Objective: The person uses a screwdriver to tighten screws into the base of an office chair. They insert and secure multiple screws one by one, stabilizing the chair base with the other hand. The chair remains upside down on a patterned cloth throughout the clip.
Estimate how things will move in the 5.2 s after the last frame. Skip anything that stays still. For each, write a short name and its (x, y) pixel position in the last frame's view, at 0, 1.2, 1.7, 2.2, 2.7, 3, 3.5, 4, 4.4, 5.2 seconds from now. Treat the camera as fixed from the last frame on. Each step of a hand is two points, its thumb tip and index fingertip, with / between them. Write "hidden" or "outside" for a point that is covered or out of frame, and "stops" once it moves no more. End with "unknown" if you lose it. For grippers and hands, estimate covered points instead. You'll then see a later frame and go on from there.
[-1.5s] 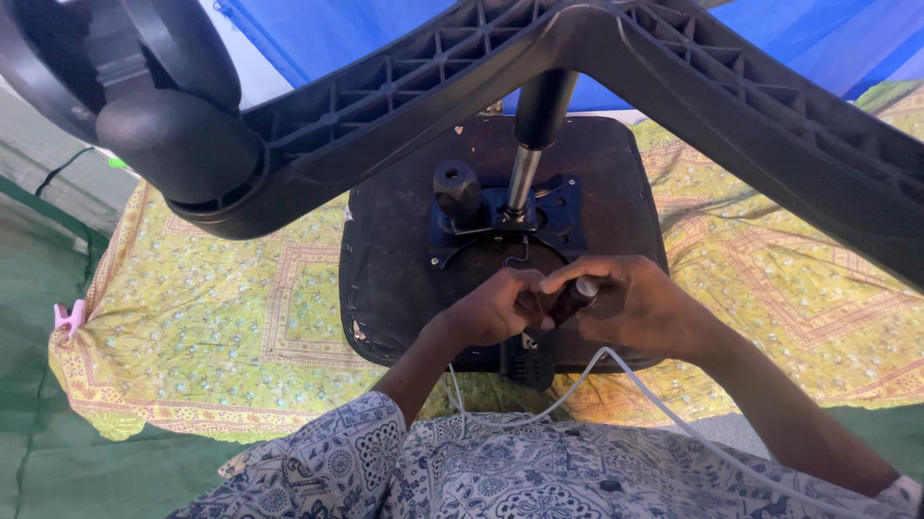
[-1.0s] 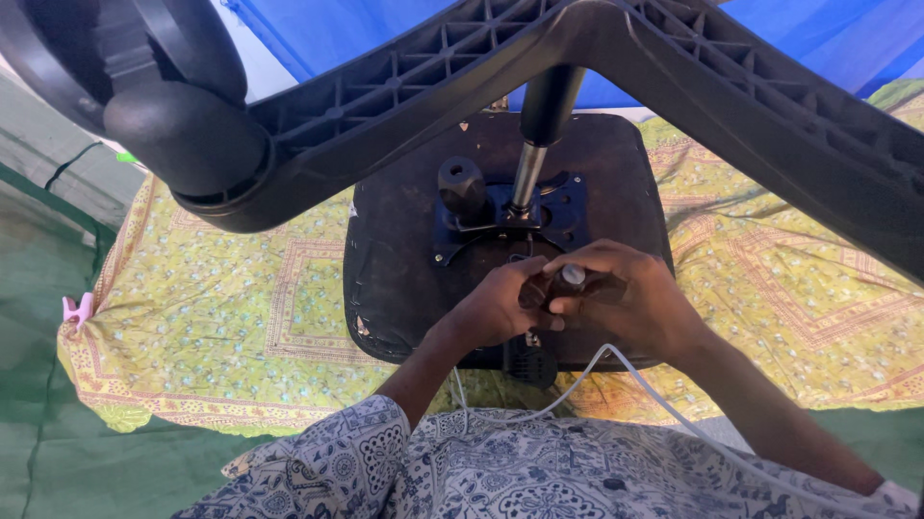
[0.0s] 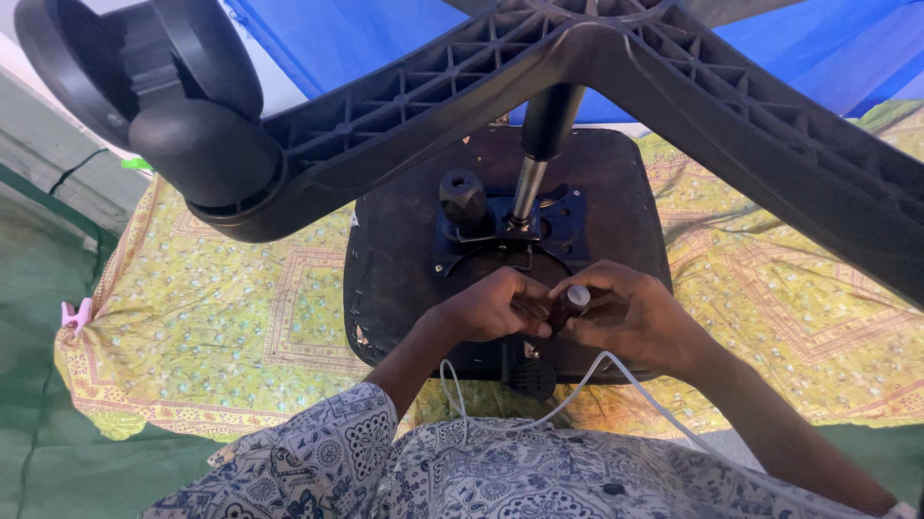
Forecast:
red-handled screwdriver: (562, 311) (559, 308) (555, 303) (562, 305) (540, 291) (526, 276) (520, 271) (520, 270) (519, 274) (586, 247)
metal screw: (528, 350) (532, 354) (532, 351) (532, 350) (533, 351) (534, 348) (533, 345) (585, 302) (574, 314) (577, 313)
left hand: (548, 336)/(559, 315) (558, 343)/(558, 306) (557, 332)/(560, 308) (556, 335)/(562, 313) (547, 319)/(543, 288) (540, 295)/(528, 260) (534, 291)/(520, 267) (535, 288)/(521, 270) (536, 292)/(524, 273) (546, 286)/(537, 271)
right hand: (568, 333)/(557, 297) (563, 323)/(557, 289) (564, 322)/(556, 270) (573, 315)/(556, 280) (576, 322)/(565, 289) (547, 360)/(540, 337) (540, 345)/(545, 333) (589, 327)/(592, 308) (585, 313)/(588, 295) (571, 252)/(588, 246)

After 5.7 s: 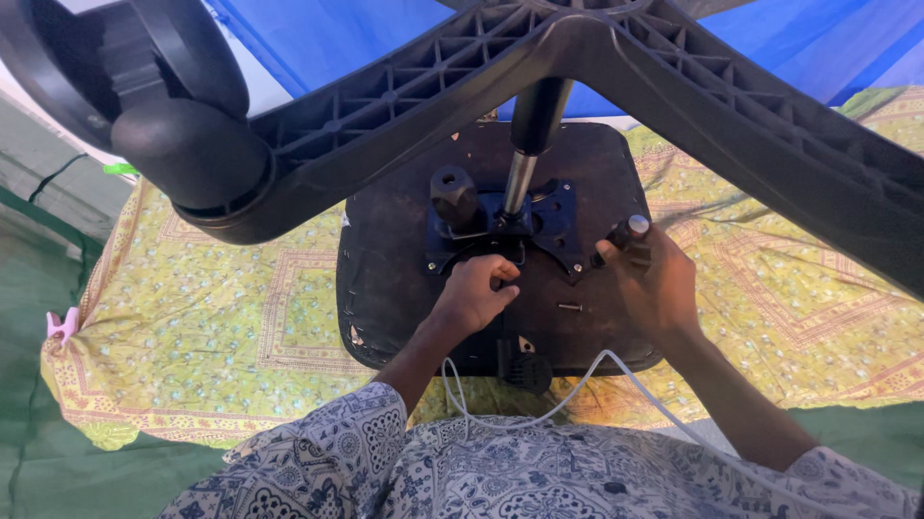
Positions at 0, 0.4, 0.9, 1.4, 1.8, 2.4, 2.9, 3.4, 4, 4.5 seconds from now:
red-handled screwdriver: (611, 247) (622, 237) (628, 238) (619, 231) (610, 219) (611, 225) (610, 232) (602, 228) (615, 223) (603, 217)
left hand: (517, 290)/(513, 272) (504, 285)/(516, 268) (504, 287)/(515, 270) (505, 284)/(515, 268) (603, 235)/(602, 210) (614, 243)/(609, 220) (616, 250)/(608, 231) (603, 241)/(600, 228) (621, 241)/(604, 229) (599, 232)/(595, 223)
right hand: (602, 245)/(621, 239) (619, 234)/(641, 233) (629, 234)/(648, 233) (617, 232)/(632, 224) (605, 224)/(628, 191) (621, 235)/(621, 204) (627, 234)/(625, 214) (591, 220)/(612, 195) (610, 212)/(644, 205) (612, 217)/(606, 196)

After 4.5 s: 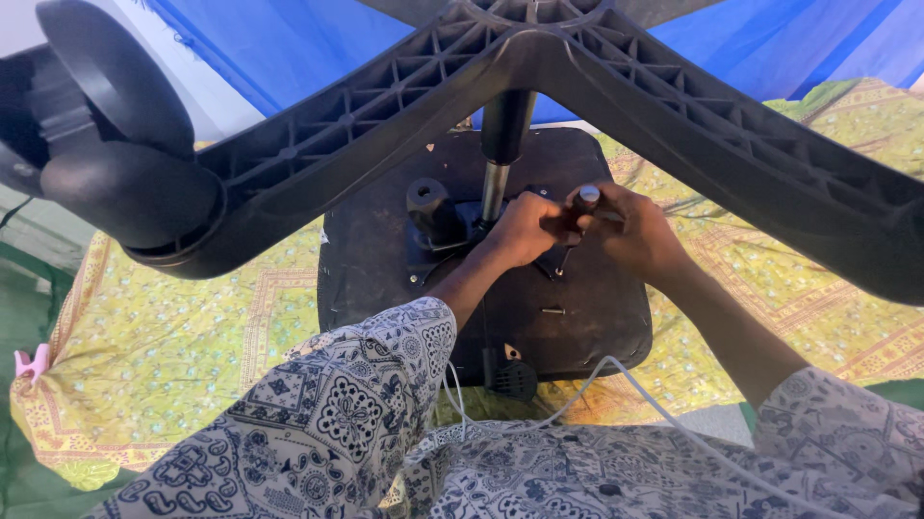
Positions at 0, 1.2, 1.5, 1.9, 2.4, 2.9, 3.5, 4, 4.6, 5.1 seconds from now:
left hand: (574, 237)/(569, 228) (588, 236)/(586, 216) (591, 243)/(579, 218) (575, 240)/(586, 222) (590, 240)/(577, 217) (581, 233)/(577, 218) (582, 235)/(585, 218) (597, 241)/(581, 220) (585, 239)/(579, 219) (583, 238)/(586, 221)
right hand: (584, 222)/(577, 202) (591, 219)/(611, 196) (579, 219)/(594, 209) (590, 224)/(592, 203) stops

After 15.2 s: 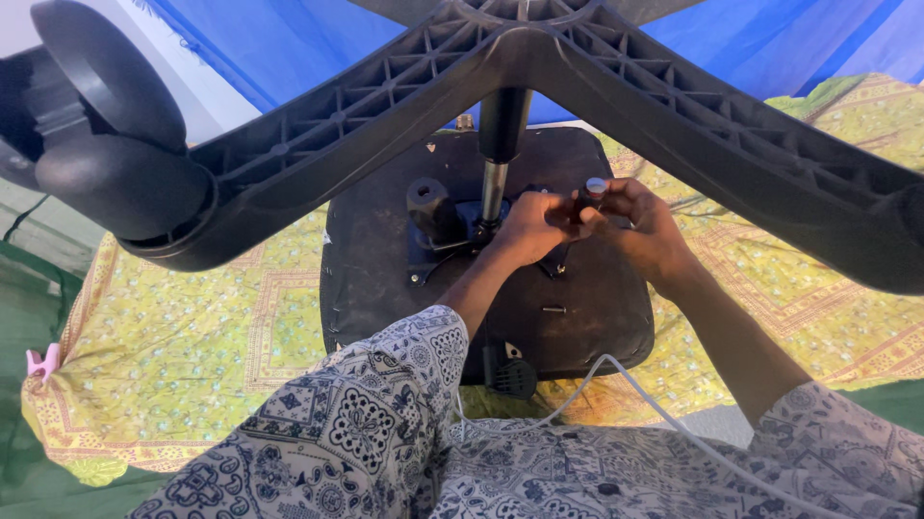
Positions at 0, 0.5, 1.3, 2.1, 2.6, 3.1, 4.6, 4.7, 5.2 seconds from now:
right hand: (587, 218)/(590, 197) (592, 210)/(601, 187) (592, 207)/(598, 188) (589, 204)/(596, 181) (585, 208)/(608, 187) (590, 208)/(604, 185) stops

